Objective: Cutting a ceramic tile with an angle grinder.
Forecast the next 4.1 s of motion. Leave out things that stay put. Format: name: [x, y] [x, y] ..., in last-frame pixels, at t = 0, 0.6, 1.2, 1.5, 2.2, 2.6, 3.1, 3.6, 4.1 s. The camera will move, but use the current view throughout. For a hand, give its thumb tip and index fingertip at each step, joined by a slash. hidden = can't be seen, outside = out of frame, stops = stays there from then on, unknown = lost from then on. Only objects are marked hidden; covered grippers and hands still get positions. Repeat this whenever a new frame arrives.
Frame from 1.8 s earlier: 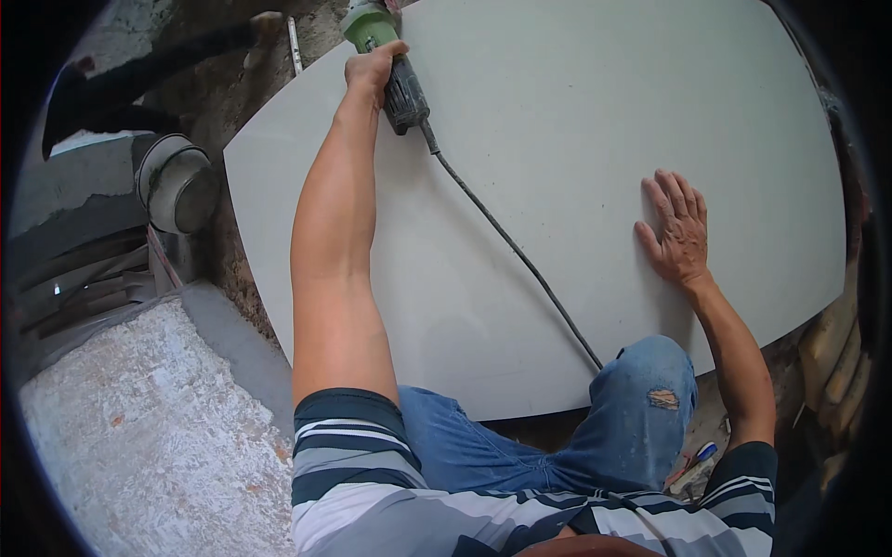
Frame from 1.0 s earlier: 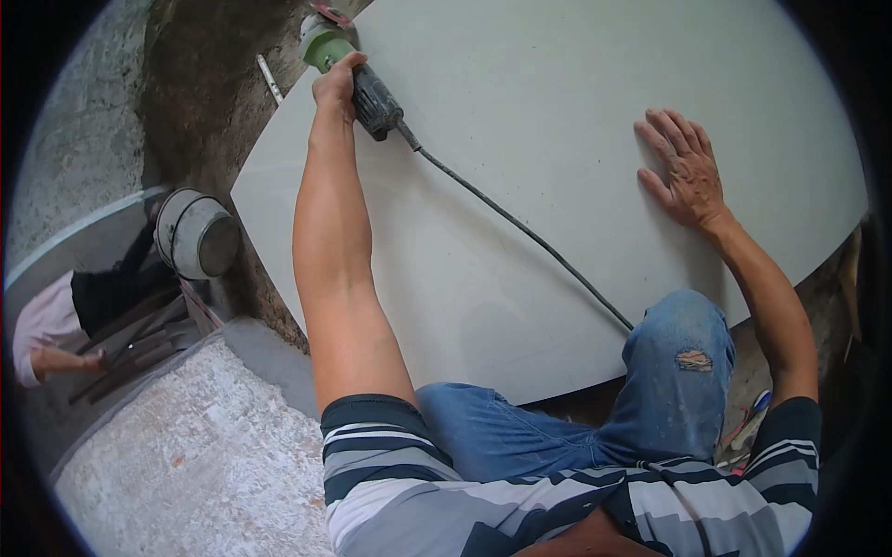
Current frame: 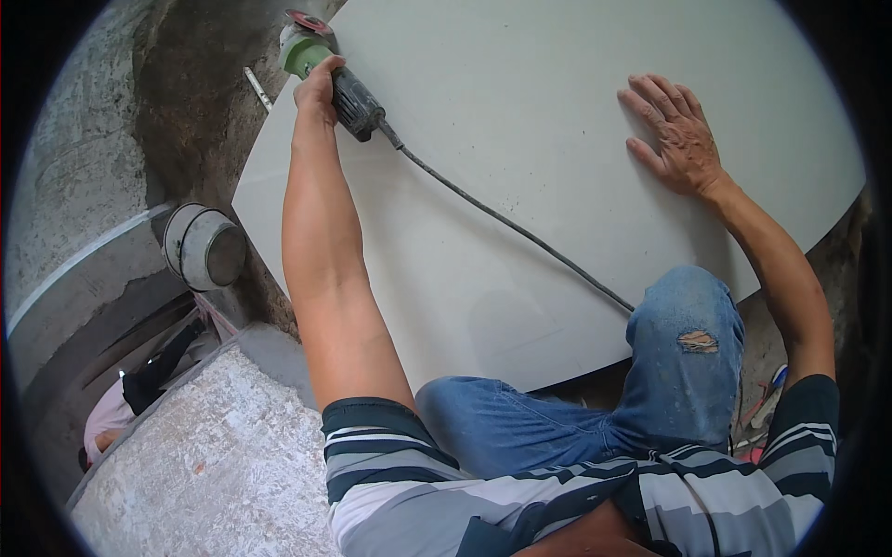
green angle grinder: [330, 75] [334, 75] [337, 78] [338, 80] [340, 86] [343, 88] [339, 87] [332, 80] [331, 76]

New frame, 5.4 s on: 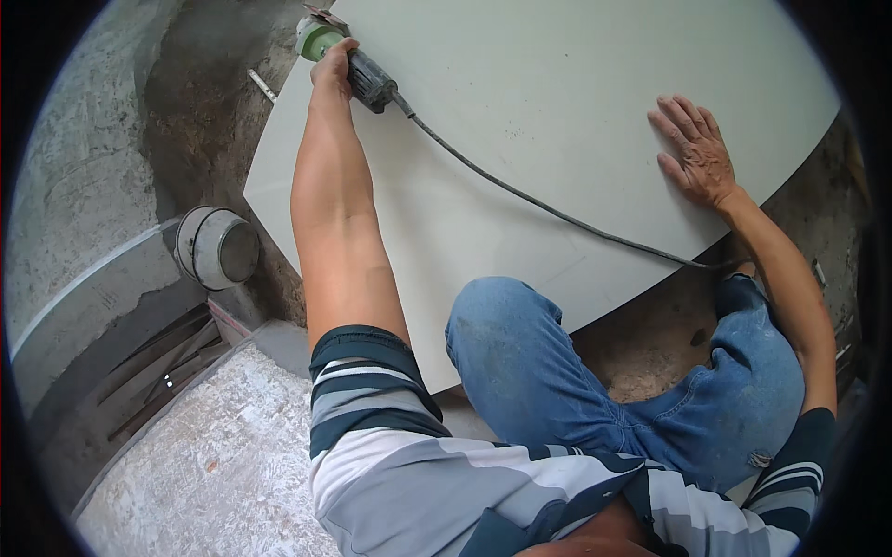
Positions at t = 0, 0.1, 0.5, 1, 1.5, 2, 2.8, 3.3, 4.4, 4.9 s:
green angle grinder: [346, 58] [345, 59] [340, 62] [341, 60] [344, 62] [347, 64] [349, 66] [343, 65] [340, 78] [340, 82]
left hand: [355, 42]/[350, 51] [356, 42]/[350, 52] [352, 43]/[346, 54] [354, 42]/[348, 53] [355, 43]/[348, 54] [356, 43]/[350, 59] [356, 43]/[350, 60] [349, 41]/[348, 58] [344, 54]/[344, 70] [342, 56]/[343, 71]

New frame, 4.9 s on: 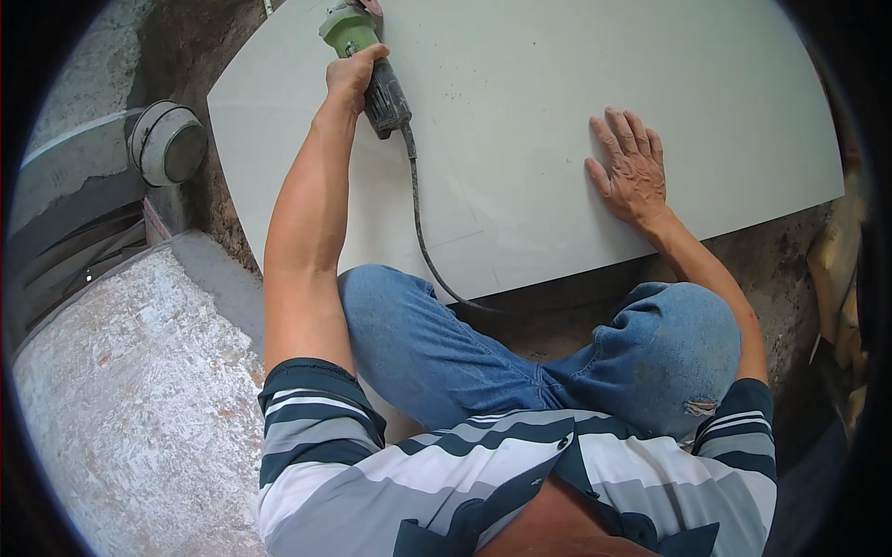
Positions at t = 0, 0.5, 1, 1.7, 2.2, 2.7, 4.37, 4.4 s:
right hand: [593, 158]/[596, 115] [594, 142]/[597, 98] [594, 133]/[594, 87] [589, 116]/[588, 70] [586, 103]/[582, 58] [587, 81]/[581, 40] [566, 20]/outside [565, 19]/outside

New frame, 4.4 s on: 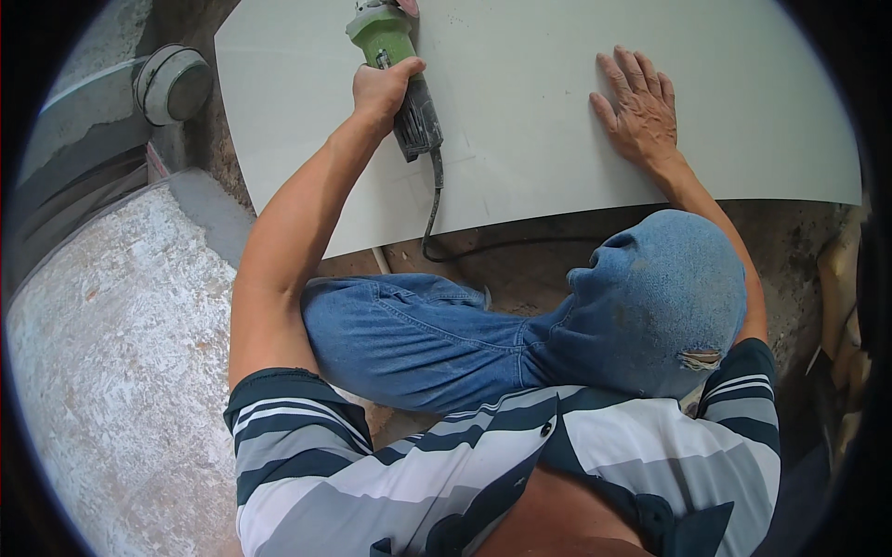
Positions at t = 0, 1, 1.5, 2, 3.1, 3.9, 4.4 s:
green angle grinder: [399, 74] [394, 74] [392, 74] [392, 82] [393, 94] [396, 102] [398, 110]
left hand: [420, 63]/[409, 71] [417, 66]/[405, 74] [416, 66]/[402, 74] [416, 72]/[400, 79] [417, 88]/[396, 95] [422, 98]/[399, 103] [425, 105]/[399, 110]
right hand: [599, 93]/[604, 54] [584, 61]/[583, 24] [576, 47]/[574, 10] [569, 40]/[566, 4] [554, 31]/outside [547, 27]/outside [543, 22]/outside

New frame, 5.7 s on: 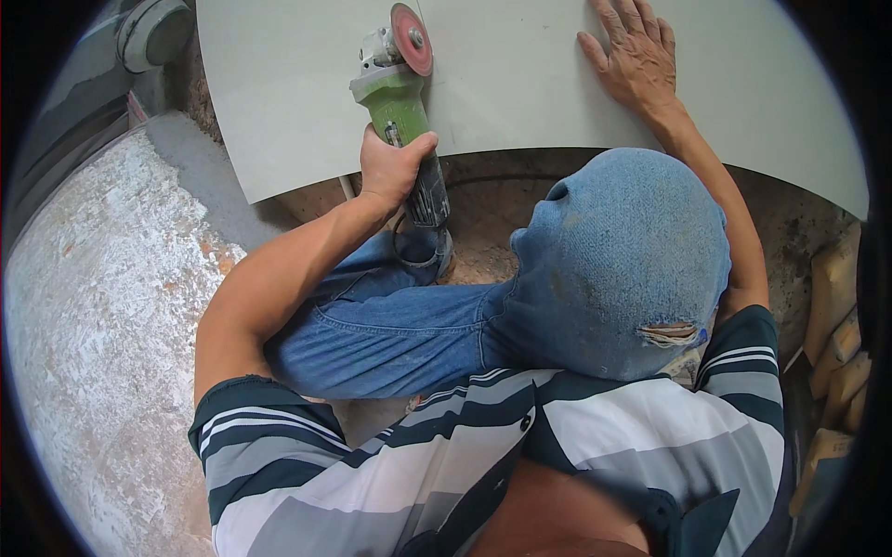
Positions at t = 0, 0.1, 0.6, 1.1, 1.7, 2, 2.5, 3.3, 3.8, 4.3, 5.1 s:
green angle grinder: [401, 124] [402, 126] [404, 131] [403, 136] [338, 99] [297, 72] [236, 110] [364, 126] stops
left hand: [432, 136]/[403, 124] [434, 137]/[403, 125] [434, 142]/[400, 128] [434, 146]/[398, 132] [360, 95]/[349, 89] [188, 22]/[198, 22] [158, 106]/[168, 101] [346, 105]/[351, 110] stops
right hand: [588, 38]/outside [587, 37]/outside [582, 27]/outside [578, 21]/outside [556, 20]/outside [298, 77]/outside [247, 119]/[234, 79] [434, 133]/[395, 88] [435, 139]/[399, 93] [428, 135]/[397, 94] [429, 131]/[397, 90]

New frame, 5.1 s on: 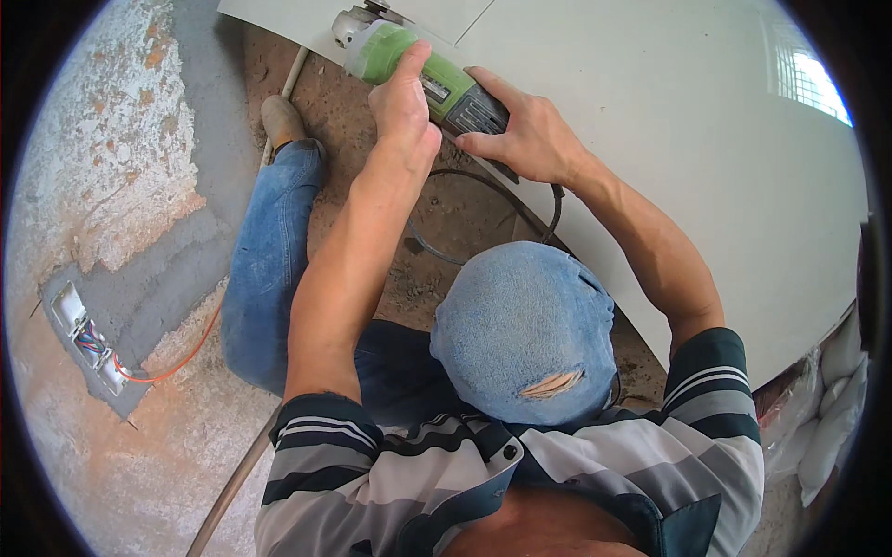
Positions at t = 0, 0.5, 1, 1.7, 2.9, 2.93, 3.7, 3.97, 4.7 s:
green angle grinder: [418, 74] [431, 79] [422, 70] [432, 80] [444, 87] [442, 86] [431, 79] [438, 84] [460, 100]
left hand: [422, 42]/[416, 45] [434, 46]/[424, 48] [423, 40]/[415, 43] [432, 48]/[424, 51] [445, 53]/[435, 54] [443, 52]/[434, 53] [431, 46]/[422, 48] [441, 51]/[431, 54] [461, 67]/[450, 68]
right hand: [465, 140]/[473, 73] [476, 150]/[485, 80] [472, 138]/[475, 74] [481, 148]/[484, 83] [493, 155]/[494, 89] [491, 153]/[493, 87] [481, 145]/[483, 80] [488, 153]/[490, 86] [509, 172]/[513, 104]

